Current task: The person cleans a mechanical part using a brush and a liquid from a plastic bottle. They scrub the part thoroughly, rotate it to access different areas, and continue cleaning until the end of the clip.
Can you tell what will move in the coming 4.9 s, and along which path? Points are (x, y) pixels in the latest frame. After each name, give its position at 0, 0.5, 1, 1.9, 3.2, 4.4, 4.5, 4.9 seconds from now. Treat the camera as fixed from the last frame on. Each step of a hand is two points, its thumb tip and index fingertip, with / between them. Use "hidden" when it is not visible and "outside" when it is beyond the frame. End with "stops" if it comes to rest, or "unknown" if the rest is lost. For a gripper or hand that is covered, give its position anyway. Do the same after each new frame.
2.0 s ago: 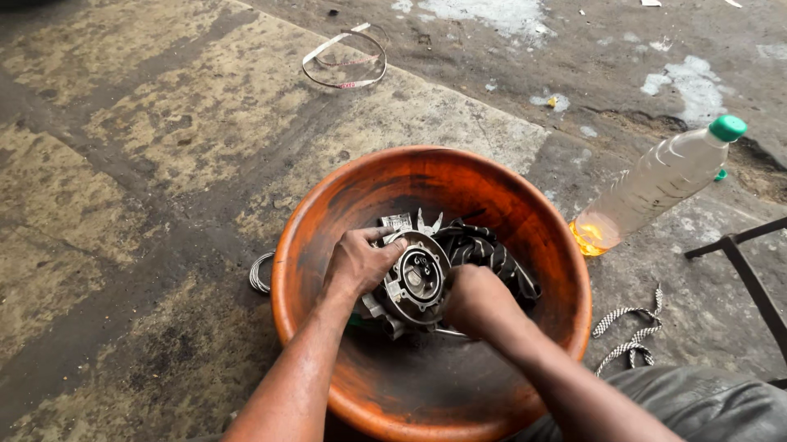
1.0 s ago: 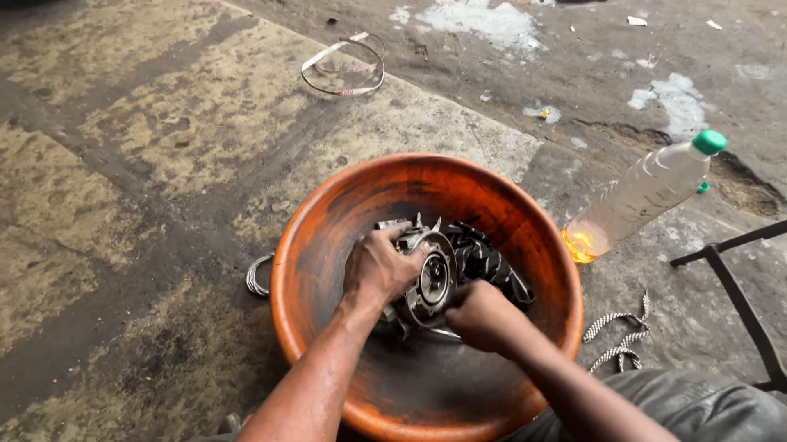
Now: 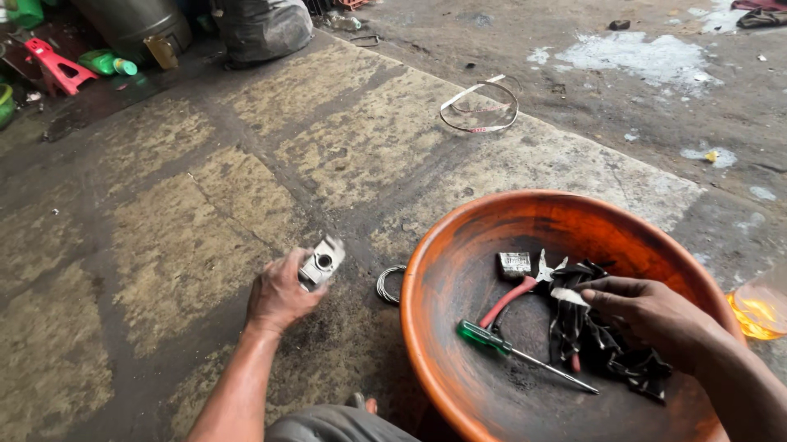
round finned metal engine part: (320, 263) (322, 244) (521, 311) (531, 312) (533, 307) (526, 299) stops
small flat scraper strip: (569, 297) (658, 276) (606, 298) hidden hidden (571, 308) stops
left hand: (323, 284)/(310, 262) (314, 232)/(298, 221) (500, 269)/(501, 276) (521, 270)/(511, 275) (524, 268)/(510, 265) (510, 258)/(494, 258) stops
right hand: (588, 294)/(582, 295) (654, 292)/(669, 286) (619, 305)/(607, 291) (575, 312)/(570, 309) (588, 337)/(579, 299) (572, 310)/(565, 309) (580, 316)/(574, 309) (571, 310)/(563, 308)

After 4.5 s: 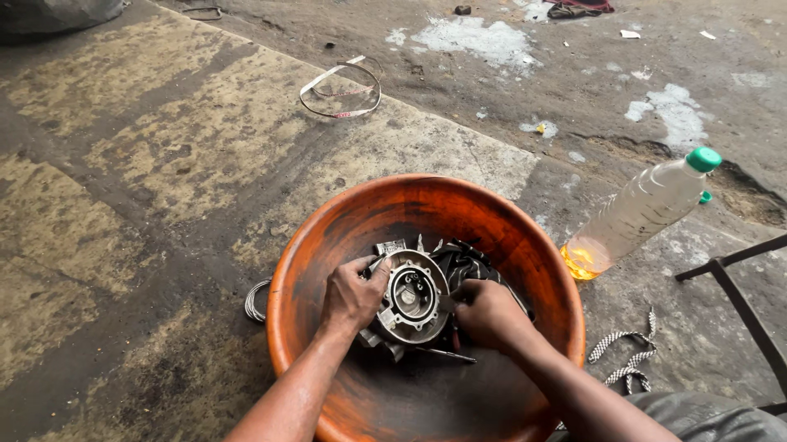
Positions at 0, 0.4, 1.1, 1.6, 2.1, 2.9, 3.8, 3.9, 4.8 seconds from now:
left hand: (386, 260)/(375, 262) (384, 259)/(379, 264) (371, 261)/(365, 269) (369, 262)/(370, 275) (381, 261)/(374, 267) (381, 263)/(370, 266) (383, 260)/(373, 263) stops
right hand: (457, 307)/(452, 299) (449, 302)/(443, 300) (446, 303)/(452, 299) (460, 302)/(460, 305) (439, 304)/(455, 295) (464, 282)/(468, 280) (451, 291)/(440, 279) (446, 283)/(441, 283) (446, 302)/(446, 303)

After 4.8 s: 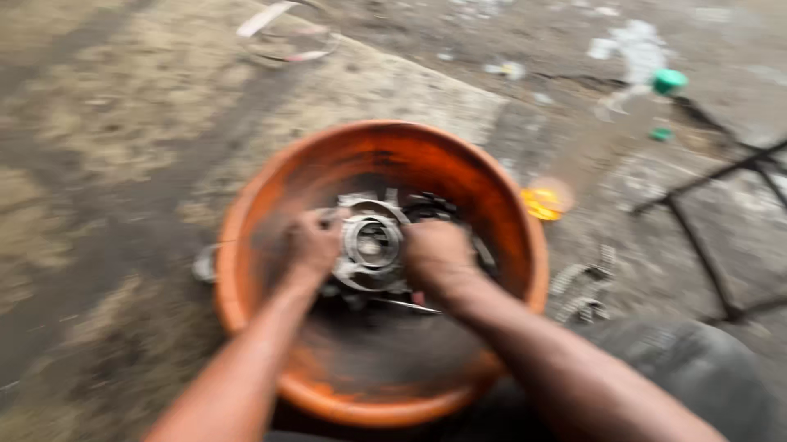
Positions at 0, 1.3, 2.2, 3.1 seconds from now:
right hand: (408, 250)/(409, 251) (412, 226)/(405, 224) (413, 239)/(412, 235) (412, 240)/(409, 239)

